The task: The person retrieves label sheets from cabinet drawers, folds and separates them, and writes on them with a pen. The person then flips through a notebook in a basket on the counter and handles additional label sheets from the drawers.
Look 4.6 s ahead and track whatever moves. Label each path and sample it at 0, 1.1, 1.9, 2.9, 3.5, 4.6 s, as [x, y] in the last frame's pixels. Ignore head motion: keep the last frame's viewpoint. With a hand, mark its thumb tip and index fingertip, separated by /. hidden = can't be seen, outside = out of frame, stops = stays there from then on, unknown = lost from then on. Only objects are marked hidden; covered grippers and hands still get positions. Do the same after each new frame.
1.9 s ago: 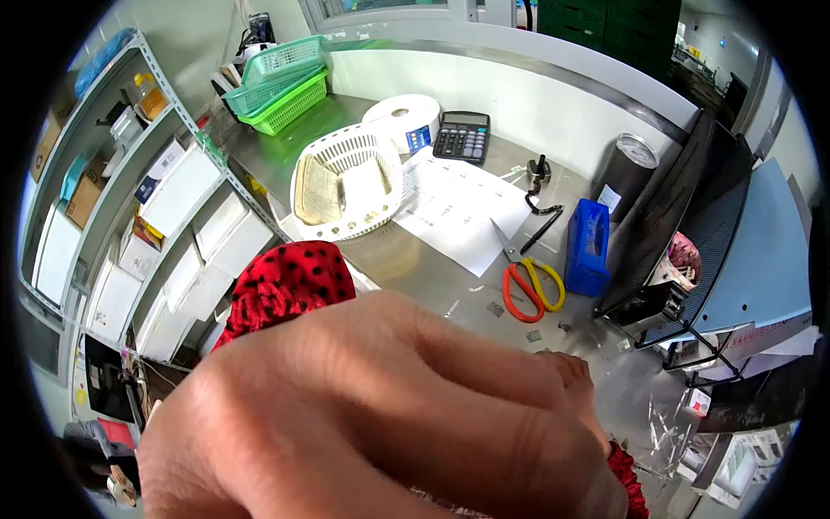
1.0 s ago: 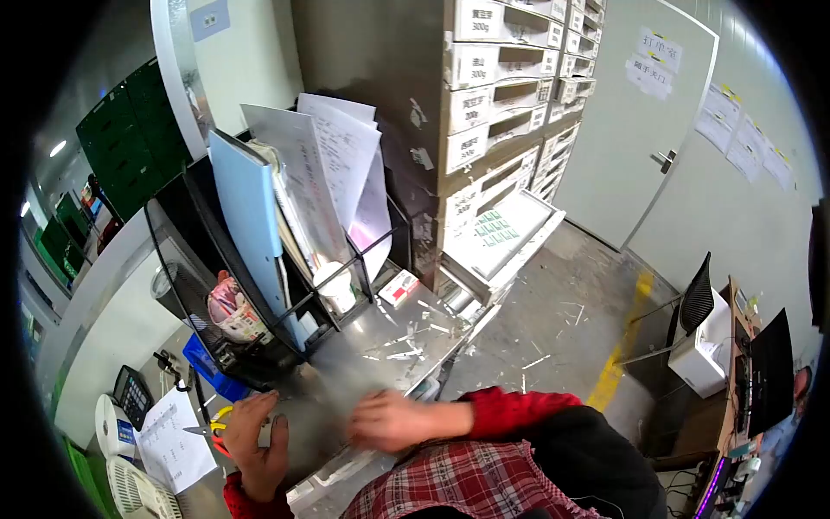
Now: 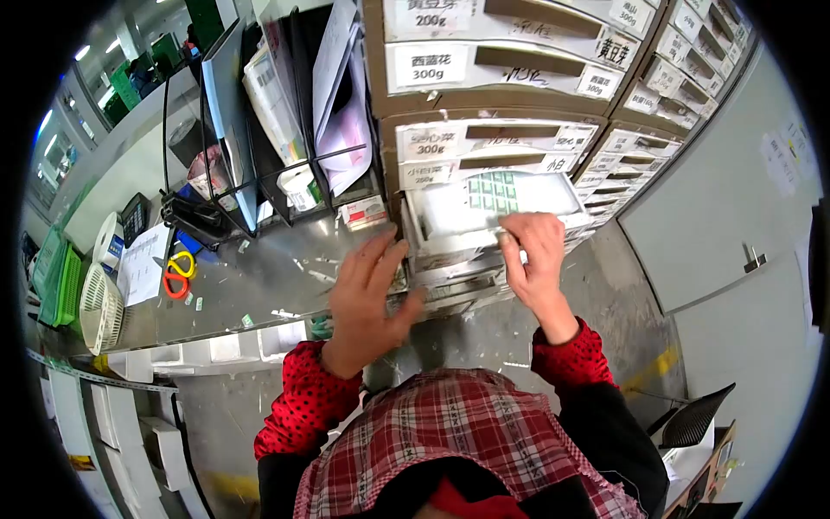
green and white label sheet: [492, 195] [507, 275] [468, 344] [439, 304] [403, 311] [398, 295]
white shallow drawer: [495, 211] [498, 240] stops
left hand: [417, 291]/[409, 254] [473, 342]/[495, 303] [392, 368]/[394, 357] [318, 296]/[306, 251] [343, 311]/[298, 155] [264, 305]/[257, 285]
right hand: [509, 235]/[508, 223] [564, 309]/[552, 276] [561, 272]/[548, 230] [556, 313]/[559, 286] [373, 304]/[348, 193] [549, 320]/[551, 299]

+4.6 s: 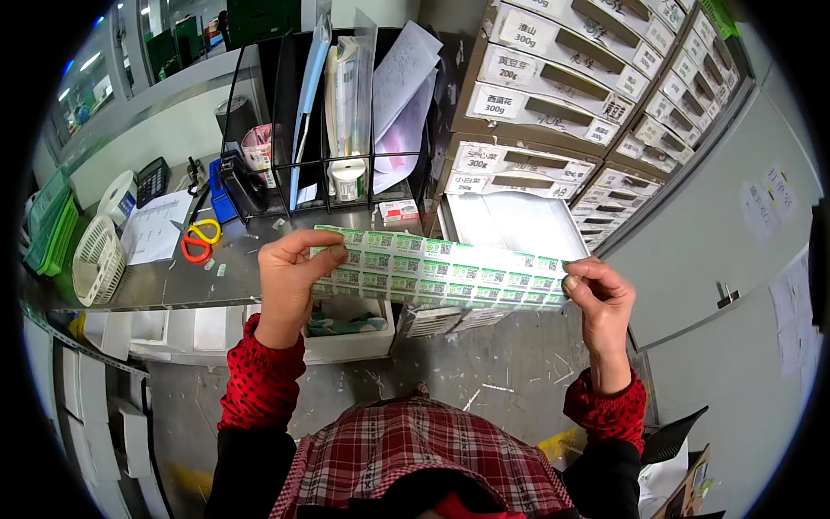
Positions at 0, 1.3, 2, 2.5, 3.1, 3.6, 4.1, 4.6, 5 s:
green and white label sheet: [441, 271] [348, 266] [463, 270] [455, 304] [428, 294] [439, 282] [421, 270] [424, 258] [436, 263]
narrow label strip: hidden hidden hidden hidden hidden hidden [467, 252] [412, 242] [517, 234]
left hand: [339, 254]/[338, 235] [460, 318]/[456, 304] [367, 230]/[373, 209] [438, 242]/[449, 238] [435, 240]/[436, 249] [446, 216]/[450, 221] [427, 205]/[445, 208] [432, 166]/[449, 169] [441, 193]/[455, 200]
right hand: [566, 282]/[568, 265] [511, 325]/[527, 318] [552, 328]/[561, 327] [490, 249]/[476, 200] [455, 251]/[462, 242] [467, 236]/[473, 223] [470, 248]/[473, 233] [467, 267]/[471, 247] [478, 232]/[478, 221]

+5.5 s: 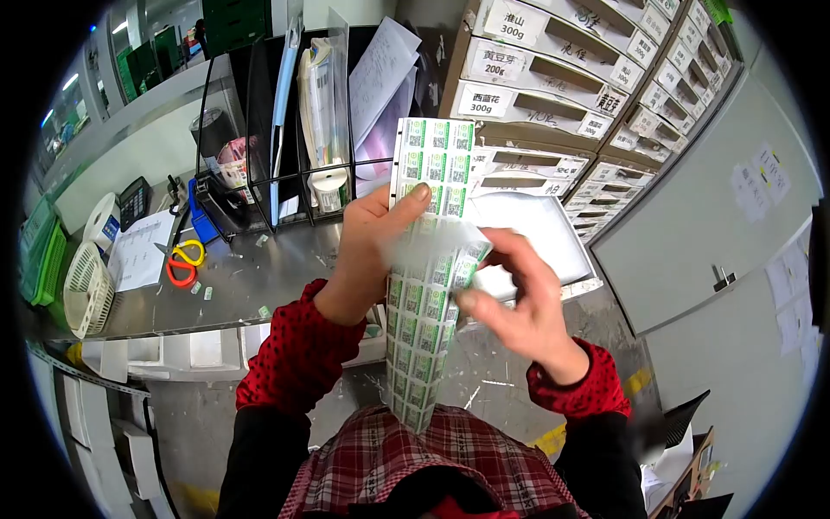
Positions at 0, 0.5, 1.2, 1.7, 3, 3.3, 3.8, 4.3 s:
green and white label sheet: [424, 275] [414, 267] [408, 261] [401, 245] [127, 345] [142, 338] [166, 317] [142, 328]
narrow label strip: [447, 247] [476, 331] [440, 282] [459, 425] [498, 227] hidden hidden hidden
white shallow drawer: [525, 243] [525, 243] [525, 243] [525, 243] [501, 249] [497, 220] [463, 264] [463, 264]
left hand: [423, 190]/[442, 195] [417, 173]/[431, 179] [408, 170]/[421, 174] [391, 163]/[401, 165] [96, 349]/[98, 336] [135, 350]/[126, 338] [143, 311]/[136, 294] [146, 346]/[145, 329]
right hand: [458, 298]/[468, 251] [447, 340]/[466, 289] [440, 305]/[433, 290] [462, 422]/[469, 416] [523, 313]/[522, 313] [490, 248]/[488, 262] [321, 259]/[315, 250] [173, 230]/[178, 217]

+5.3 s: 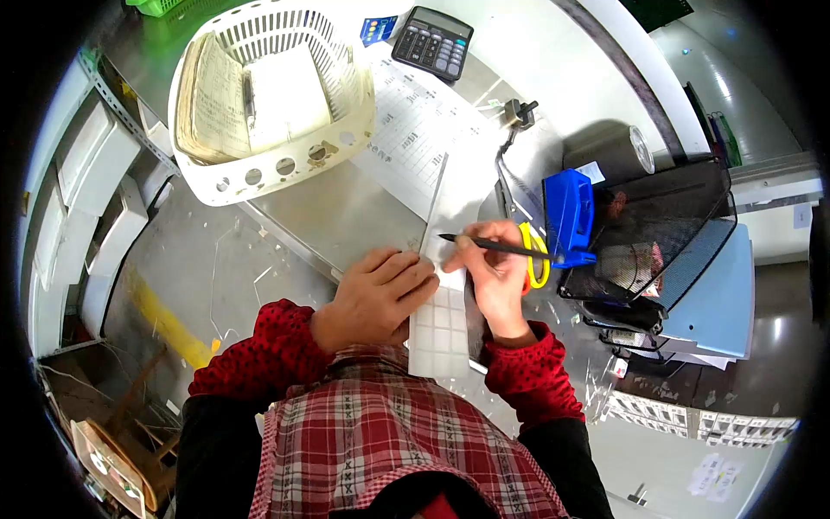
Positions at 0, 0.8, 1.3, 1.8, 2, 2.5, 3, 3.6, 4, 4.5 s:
black pen with coiled cord: [495, 247] [483, 267] [487, 269] [494, 268] [492, 270] [500, 268] stops
left hand: [409, 313]/[431, 282] [422, 294]/[432, 262] [425, 300]/[431, 263] stops
right hand: [457, 242]/[476, 234] [446, 248]/[460, 251] [447, 249]/[461, 254] [454, 246]/[469, 255] [452, 245]/[468, 254] [461, 246]/[478, 253] [459, 249]/[476, 257] [468, 251]/[485, 258] stops

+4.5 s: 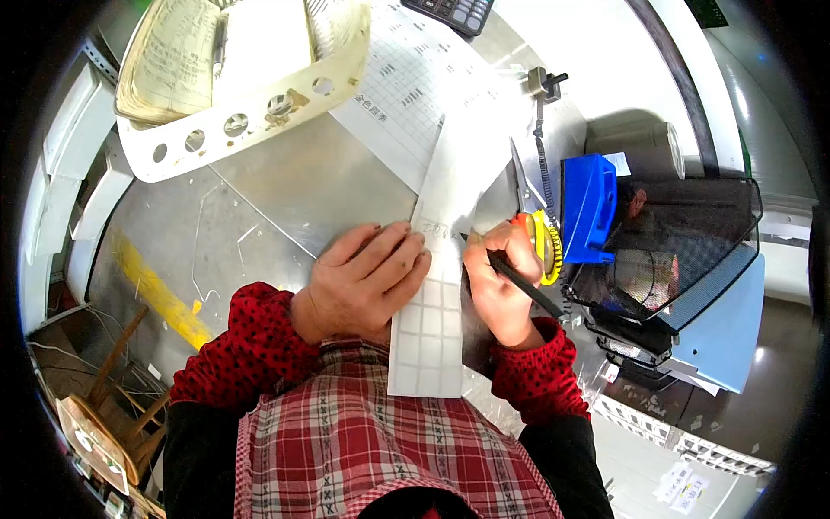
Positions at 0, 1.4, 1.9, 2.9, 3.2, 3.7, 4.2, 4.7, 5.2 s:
green and white label sheet: [438, 254] [447, 258] [422, 280] hidden hidden outside outside outside outside
black pen with coiled cord: [512, 275] [483, 78] stops
worn handwritten notebook: [215, 58] [215, 58] [215, 58] [215, 58] [215, 58] [215, 58] [258, 72] outside outside
left hand: [416, 299]/[419, 254] [426, 303]/[436, 262] [420, 326]/[432, 299] unknown
right hand: [475, 240]/[493, 254] [488, 297]/[511, 241] [452, 339]/[461, 302] [458, 324]/[462, 324] [446, 319]/[450, 312] outside outside outside unknown

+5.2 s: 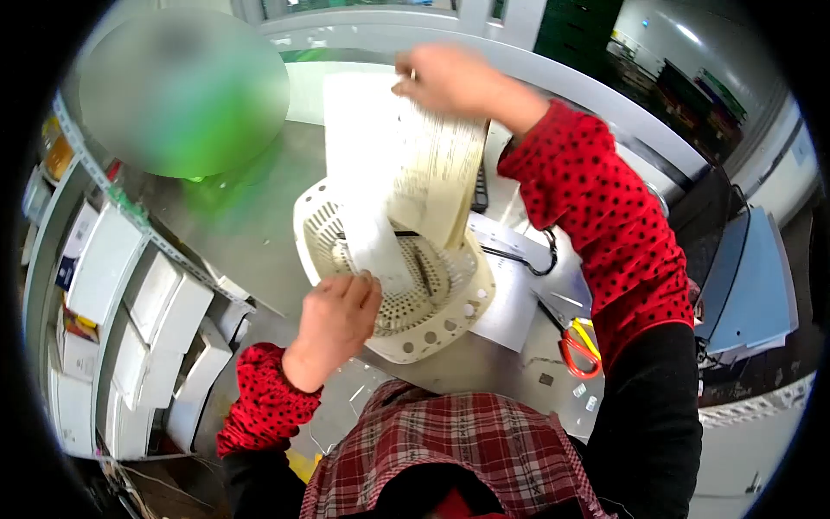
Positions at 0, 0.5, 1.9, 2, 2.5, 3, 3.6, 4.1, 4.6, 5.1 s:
green and white label sheet: [373, 247] [373, 266] [377, 285] [377, 285] [377, 285] [377, 285] [377, 285] hidden hidden hidden
black pen with coiled cord: [506, 256] [506, 256] [506, 256] [506, 256] [506, 256] [506, 256] [532, 288] [556, 365] stops
worn handwritten notebook: [412, 156] [500, 131] [374, 197] [377, 198] [367, 196] [353, 203] [364, 204] stops
left hand: [362, 303]/[373, 280] [390, 308]/[388, 281] [457, 308]/[454, 278] [462, 310]/[456, 277] [313, 201]/[262, 178] [297, 220]/[248, 199] [505, 344]/[522, 314] [544, 378]/[551, 361] [570, 430]/[582, 417] [671, 477]/[683, 469]
right hand: [402, 94]/[410, 84] [512, 79]/[510, 71] [412, 150]/[416, 118] [412, 156]/[423, 122] [412, 158]/[412, 151] [504, 158]/[502, 154] [559, 288]/[555, 280] [665, 468]/[666, 454] [676, 466]/[673, 462] [695, 422]/[687, 419]

